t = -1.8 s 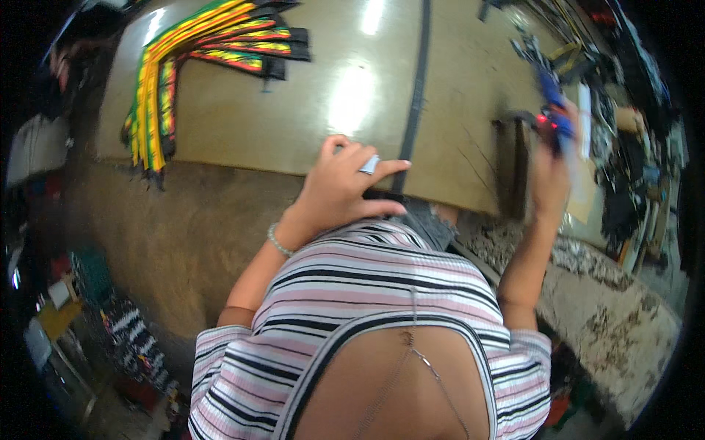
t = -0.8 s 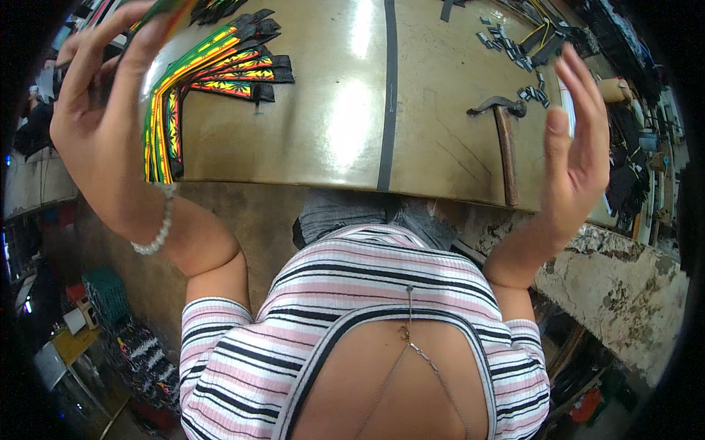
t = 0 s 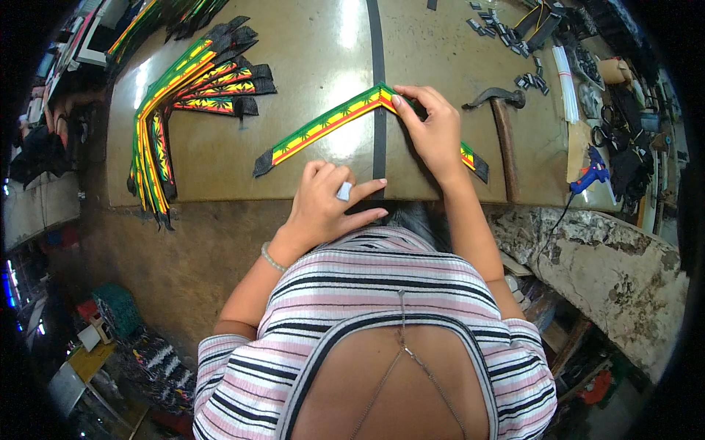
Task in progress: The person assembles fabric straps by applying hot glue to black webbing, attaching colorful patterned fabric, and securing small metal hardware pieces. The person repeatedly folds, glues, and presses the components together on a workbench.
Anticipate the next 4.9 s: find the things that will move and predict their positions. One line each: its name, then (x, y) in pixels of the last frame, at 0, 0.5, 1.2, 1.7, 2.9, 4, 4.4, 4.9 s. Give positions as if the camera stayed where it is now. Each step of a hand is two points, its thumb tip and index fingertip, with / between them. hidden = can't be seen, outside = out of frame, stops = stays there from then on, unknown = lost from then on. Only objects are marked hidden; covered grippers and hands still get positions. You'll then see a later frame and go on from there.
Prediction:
blue hot glue gun: (593, 172) (593, 172) (593, 172) (593, 172) (429, 82) (538, 108) (597, 168) (593, 174)
green, yellow and red V-shaped strap: (381, 96) (382, 100) (379, 98) (379, 99) (378, 100) (379, 100) (380, 105) (378, 127)
black webbing strip: (379, 77) (379, 77) (379, 77) (379, 77) (379, 77) (379, 77) (379, 77) (379, 112)
black and white fabric labels: (344, 191) (345, 192) (347, 109) (345, 105) (353, 101) (347, 101) (341, 112) (339, 136)
left hand: (377, 209)/(381, 183) (373, 204)/(376, 187) (367, 115)/(368, 97) (367, 115)/(369, 98) (378, 126)/(370, 99) (368, 118)/(371, 93) (363, 126)/(366, 104) (361, 146)/(365, 121)
right hand: (398, 99)/(400, 91) (396, 107)/(396, 97) (393, 124)/(387, 96) (507, 123)/(512, 112) (436, 89)/(449, 76) (548, 124)/(545, 116) (589, 162)/(586, 178) (515, 79)/(522, 74)

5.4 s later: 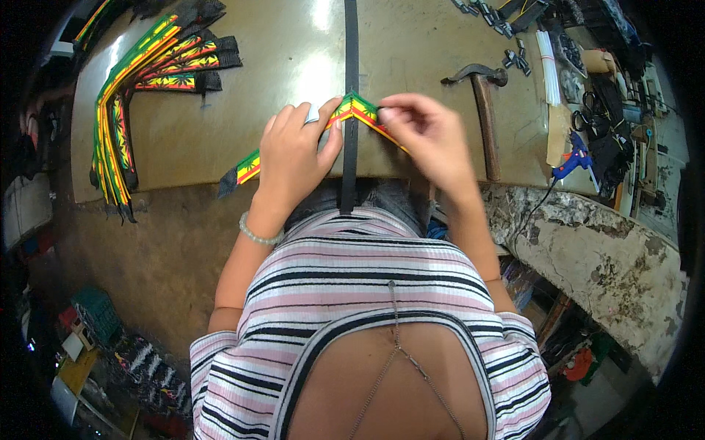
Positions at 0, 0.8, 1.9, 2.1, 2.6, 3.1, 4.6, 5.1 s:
black webbing strip: (351, 90) (350, 89) (352, 87) (353, 88) (352, 77) (351, 75) (349, 67) (349, 62)
small folded black and grey tag: (381, 112) (358, 108) (352, 107) (352, 107) (359, 109) stops
black and white fabric labels: (312, 114) (306, 128) (303, 103) (303, 103) (298, 88) (303, 93) (328, 101) (330, 102)
left hand: (335, 125)/(341, 99) (333, 140)/(345, 110) (337, 130)/(337, 116) (339, 127)/(341, 113) (350, 114)/(333, 100) (352, 116)/(336, 98) (351, 115)/(351, 91) (351, 114)/(354, 87)
right hand: (391, 107)/(392, 95) (360, 109)/(367, 98) (360, 106)/(362, 97) (359, 108)/(360, 95) (359, 112)/(360, 86) (351, 79)/(351, 72) (393, 128)/(368, 109) (393, 132)/(368, 111)

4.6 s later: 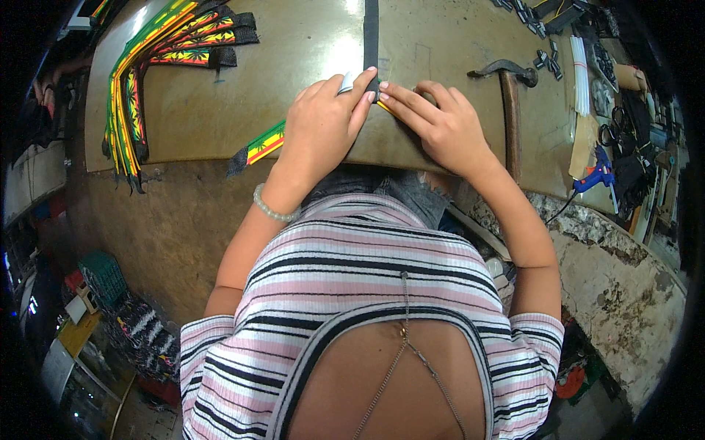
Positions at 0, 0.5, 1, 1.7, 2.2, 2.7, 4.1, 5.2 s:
blue hot glue gun: (597, 174) (597, 174) (597, 174) (597, 174) (597, 174) (597, 174) (597, 174) (584, 119)
claw hammer with wooden handle: (510, 112) (510, 112) (519, 106) (410, 117) (536, 116) stops
green, yellow and red V-shaped strap: (372, 92) (372, 90) (372, 90) (370, 91) (415, 63) (407, 78) (390, 86) (398, 86)
black webbing strip: (371, 49) (371, 45) (371, 40) (370, 39) (422, 12) (422, 20) (389, 112) (392, 126)
black and white fabric labels: (347, 84) (349, 84) (337, 65) (313, 96) (332, 68) (339, 45) (354, 73) (345, 84)
left hand: (370, 100)/(371, 74) (370, 99)/(375, 71) (367, 90)/(367, 66) (344, 110)/(340, 90) (380, 87)/(372, 88) (392, 74)/(382, 54) (371, 88)/(386, 72) (380, 96)/(380, 83)
right hand: (413, 117)/(388, 95) (413, 121)/(388, 97) (514, 102)/(532, 102) (407, 137)/(430, 142) (460, 85)/(437, 81) (414, 81)/(420, 91) (401, 145)/(393, 137) (575, 127)/(586, 124)

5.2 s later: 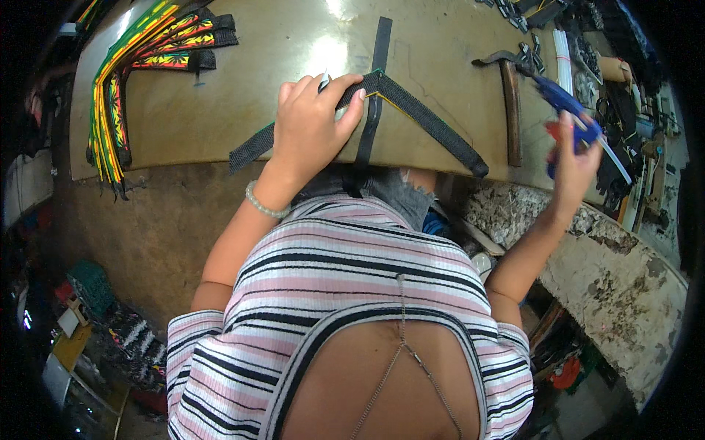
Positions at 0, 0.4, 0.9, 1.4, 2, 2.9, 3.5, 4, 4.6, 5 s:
blue hot glue gun: (567, 110) (441, 72) (441, 94) (435, 140) (578, 167) stops
black and white fabric label: hidden hidden hidden hidden (345, 83) (407, 75) (404, 136) (392, 116) (387, 127) (378, 97)
black and white fabric labels: (324, 82) (325, 80) (324, 80) (324, 79) (345, 83) (361, 111) (337, 112) (329, 124) (327, 128) (345, 106)
left hand: (359, 94)/(359, 80) (356, 92)/(359, 80) (357, 92)/(360, 81) (355, 90)/(359, 73) (350, 69)/(322, 17) (368, 90)/(368, 51) (394, 121)/(390, 101) (383, 104)/(380, 105) (381, 129)/(377, 119) (370, 100)/(355, 95)
right hand: (559, 119)/(570, 116) (437, 82)/(460, 60) (436, 106)/(463, 79) (439, 147)/(456, 114) (528, 129)/(517, 120) (449, 73)/(430, 69) (415, 100)/(410, 95) (397, 126)/(394, 106) (398, 130)/(392, 117) (384, 96)/(387, 93)

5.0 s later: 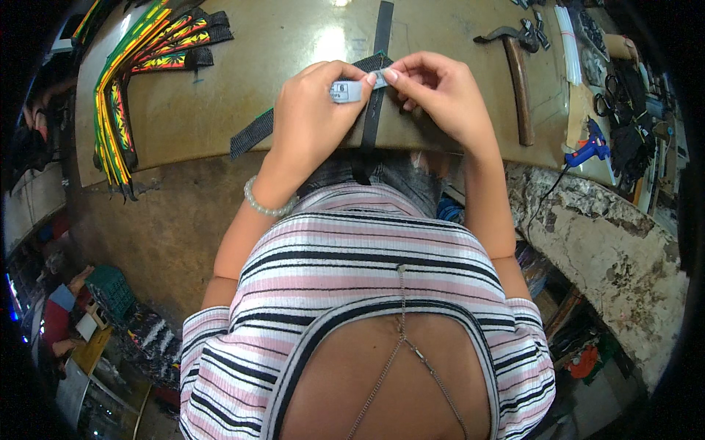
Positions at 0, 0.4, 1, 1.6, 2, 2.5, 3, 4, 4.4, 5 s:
claw hammer with wooden handle: (519, 76) (519, 76) (519, 76) (519, 76) (519, 76) (519, 76) (519, 76) (444, 82) (499, 75) (502, 74)
black webbing strip: (373, 112) (373, 112) (373, 112) (369, 111) (400, 114) (404, 65) (388, 50) (386, 16) (386, 16) hidden
black and white fabric label: (379, 79) (372, 69) (376, 65) (376, 66) (377, 65) (370, 67) (364, 64) (367, 66) (367, 66) hidden
black and white fabric labels: (346, 91) (347, 76) (351, 75) (353, 76) (355, 80) (357, 82) (376, 91) (350, 85) (348, 92) (363, 145)
left hand: (371, 83)/(355, 80) (368, 70)/(347, 72) (370, 71)/(354, 65) (371, 69)/(356, 64) (374, 72)/(363, 65) (373, 73)/(364, 68) (377, 84)/(383, 52) (351, 66)/(352, 45) (365, 86)/(351, 61) (380, 123)/(376, 111)
right hand: (385, 78)/(388, 75) (374, 65)/(387, 64) (394, 79)/(408, 80) (366, 169)/(350, 151) (398, 100)/(384, 77) (382, 48)/(382, 41) (385, 23)/(387, 16) (428, 98)/(437, 95) (495, 85)/(506, 81) unknown

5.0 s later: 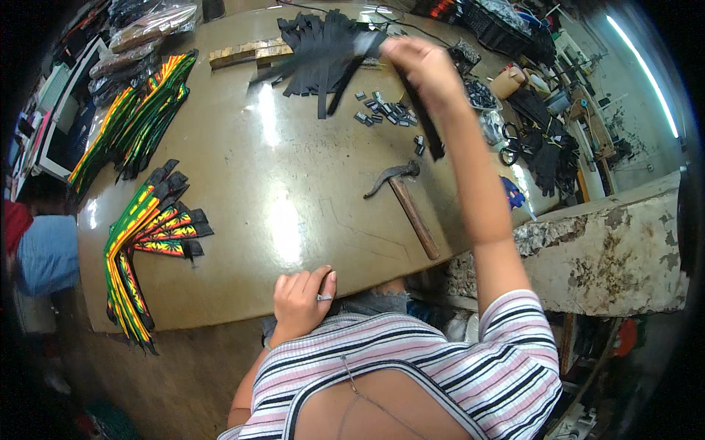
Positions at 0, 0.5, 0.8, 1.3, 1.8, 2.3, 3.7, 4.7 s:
blue hot glue gun: (512, 192) (512, 192) (512, 192) (512, 192) (512, 192) (512, 192) (351, 199) (505, 182)
green, yellow and red V-shaped strap: (380, 46) (412, 97) stops
black webbing strip: (323, 97) (323, 97) (318, 98) (301, 193) (310, 201) (311, 212) (317, 209) (317, 187)
black and white fabric labels: (325, 297) (328, 295) (325, 292) (288, 267) (313, 294) (313, 302) (313, 309) (112, 268)
left hand: (332, 277)/(327, 271) (330, 272)/(324, 275) (331, 272)/(325, 274) (310, 259)/(308, 263) (326, 286)/(323, 274) (329, 297)/(325, 278) (332, 303)/(325, 285) (116, 255)/(105, 261)
right hand: (387, 53)/(381, 50) (391, 64)/(394, 63) (308, 97)/(325, 97) (300, 243)/(305, 245) (292, 126)/(300, 122) (415, 168)/(422, 161) (351, 208)/(358, 183) (518, 190)/(529, 190)

